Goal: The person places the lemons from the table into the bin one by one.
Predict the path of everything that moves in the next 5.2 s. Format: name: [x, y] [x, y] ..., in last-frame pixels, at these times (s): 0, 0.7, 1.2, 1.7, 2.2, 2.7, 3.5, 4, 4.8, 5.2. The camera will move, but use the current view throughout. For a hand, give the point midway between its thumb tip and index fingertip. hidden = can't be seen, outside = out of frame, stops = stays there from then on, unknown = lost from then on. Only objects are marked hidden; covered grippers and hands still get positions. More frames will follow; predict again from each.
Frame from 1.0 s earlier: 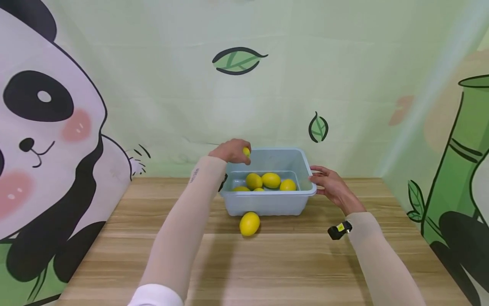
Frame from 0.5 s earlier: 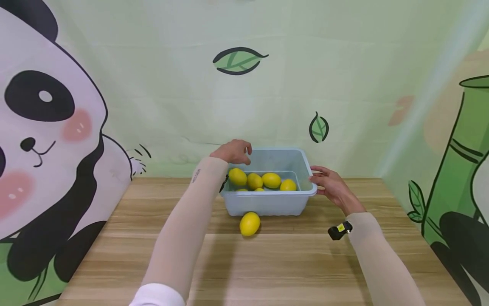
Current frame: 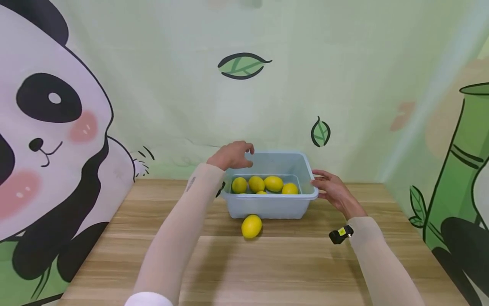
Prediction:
yellow lemon: [251, 226] [251, 226] [251, 226] [251, 226] [253, 227] [253, 227] [250, 236] [251, 241] [249, 238] [249, 230]
left hand: [249, 159] [246, 172] [252, 184] [256, 206] [257, 221] [254, 224] [252, 230] [251, 236] [249, 236] [250, 229]

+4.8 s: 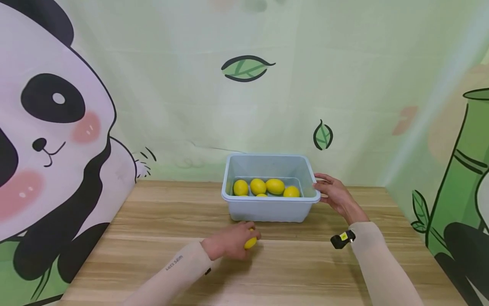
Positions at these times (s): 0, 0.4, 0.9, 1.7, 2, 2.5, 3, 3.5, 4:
yellow lemon: [250, 241] [250, 233] [252, 216] [251, 179] [252, 171] [251, 161] [250, 159] [251, 159] [254, 190]
left hand: [250, 239] [252, 231] [255, 215] [255, 180] [255, 173] [253, 165] stops

